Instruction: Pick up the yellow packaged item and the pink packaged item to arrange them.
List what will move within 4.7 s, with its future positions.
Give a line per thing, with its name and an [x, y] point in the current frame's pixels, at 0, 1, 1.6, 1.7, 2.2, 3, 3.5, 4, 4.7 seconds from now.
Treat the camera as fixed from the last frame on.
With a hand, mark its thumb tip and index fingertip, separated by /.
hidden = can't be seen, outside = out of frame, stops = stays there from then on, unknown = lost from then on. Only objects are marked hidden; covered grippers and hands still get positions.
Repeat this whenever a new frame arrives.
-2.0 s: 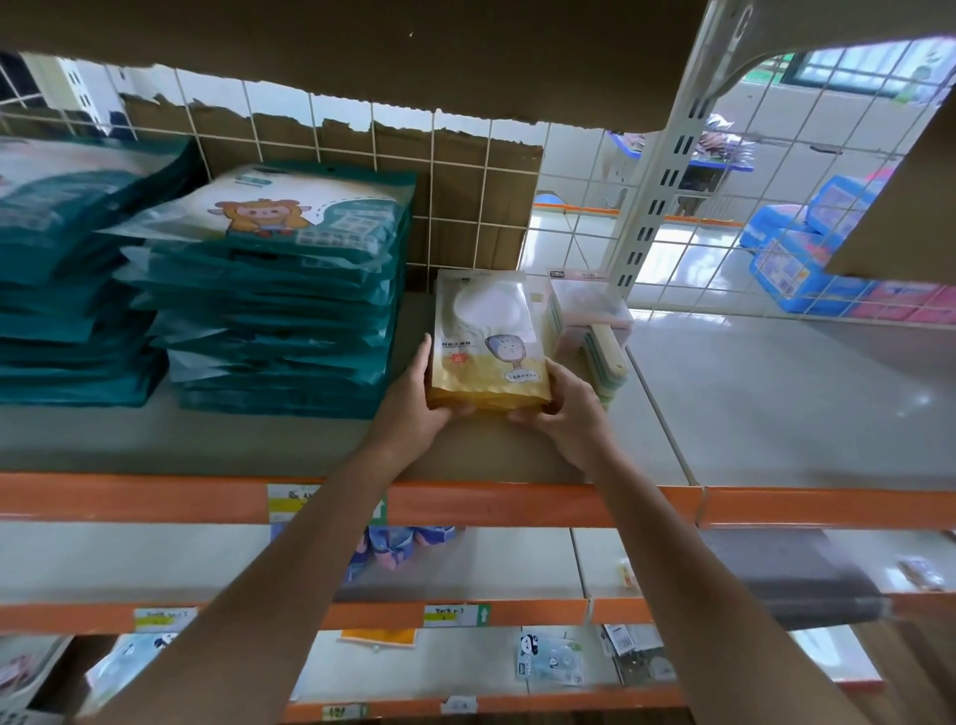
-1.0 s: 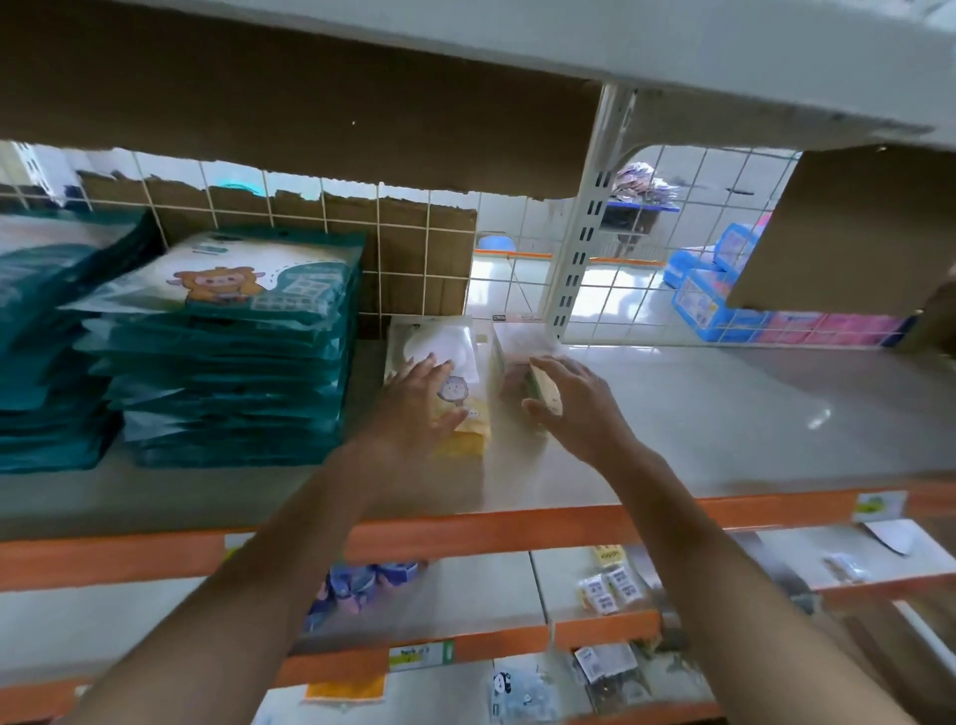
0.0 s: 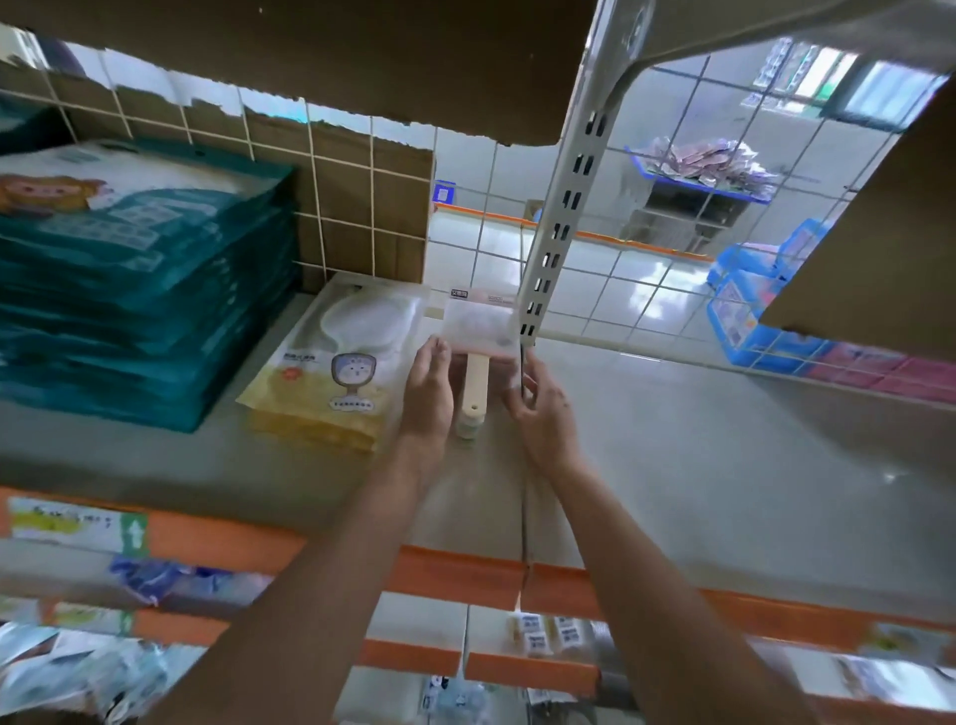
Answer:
left hand: [442, 342]/[436, 332] [445, 341]/[439, 326] [441, 345]/[441, 329] [441, 345]/[441, 328] [452, 392]/[442, 352] [456, 443]/[466, 387] [455, 437]/[463, 385] [459, 442]/[470, 391] [459, 431]/[468, 408]
right hand: [506, 386]/[520, 353] [506, 397]/[499, 359] [511, 394]/[501, 352] [509, 393]/[501, 351] [506, 410]/[509, 370] [493, 437]/[479, 401] [486, 439]/[475, 422] [489, 436]/[485, 435] [486, 439]/[480, 435]

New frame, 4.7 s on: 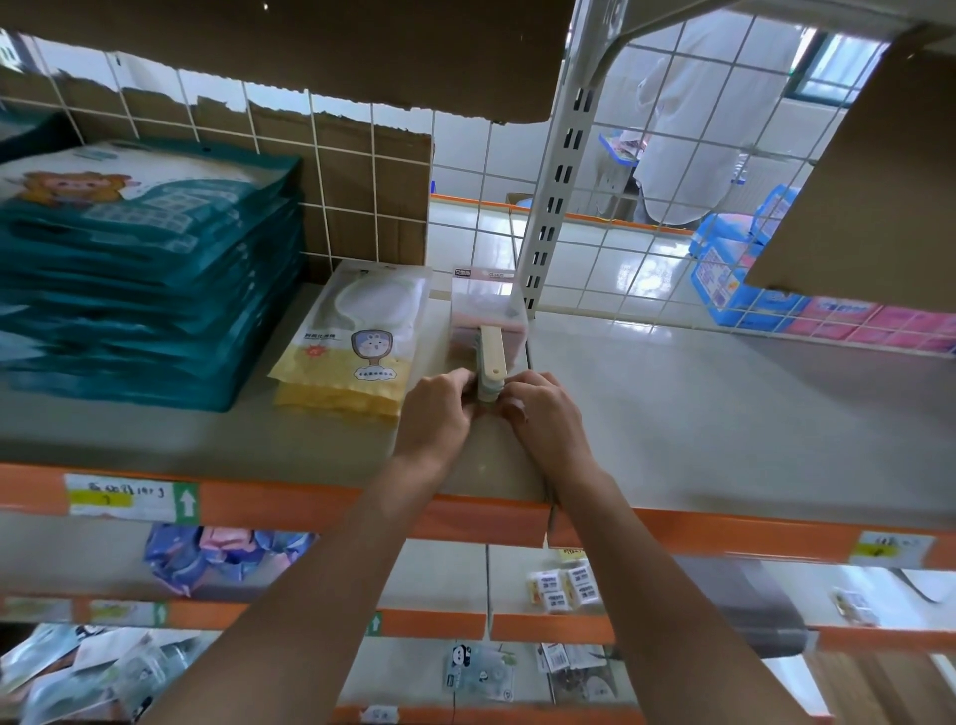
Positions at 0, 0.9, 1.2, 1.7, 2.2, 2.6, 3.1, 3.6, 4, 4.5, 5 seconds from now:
left hand: [474, 396]/[480, 375] [482, 389]/[476, 345] [481, 388]/[474, 345] [486, 387]/[477, 340] [483, 386]/[472, 343] [485, 389]/[474, 344] [484, 367]/[474, 343] [487, 374]/[475, 348] [487, 376]/[474, 348] [479, 404]/[462, 355] [475, 445]/[454, 396]
right hand: [500, 401]/[493, 399] [494, 382]/[494, 347] [492, 382]/[493, 348] [496, 382]/[497, 345] [497, 384]/[493, 344] [503, 388]/[496, 346] [506, 392]/[494, 356] [506, 384]/[495, 355] [501, 379]/[496, 353] [522, 412]/[522, 375] [517, 447]/[525, 406]

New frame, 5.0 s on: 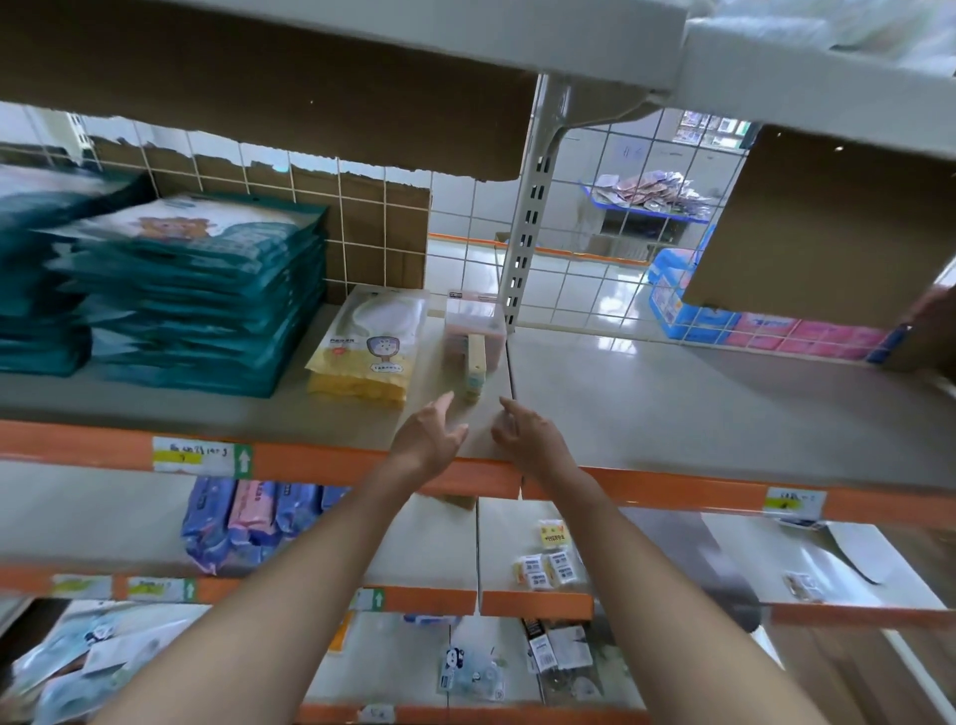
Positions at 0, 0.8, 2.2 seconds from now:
left hand: [464, 421]/[448, 386] [462, 405]/[464, 366] [462, 409]/[459, 378]
right hand: [498, 424]/[504, 395] [484, 395]/[473, 372] [480, 404]/[471, 383]

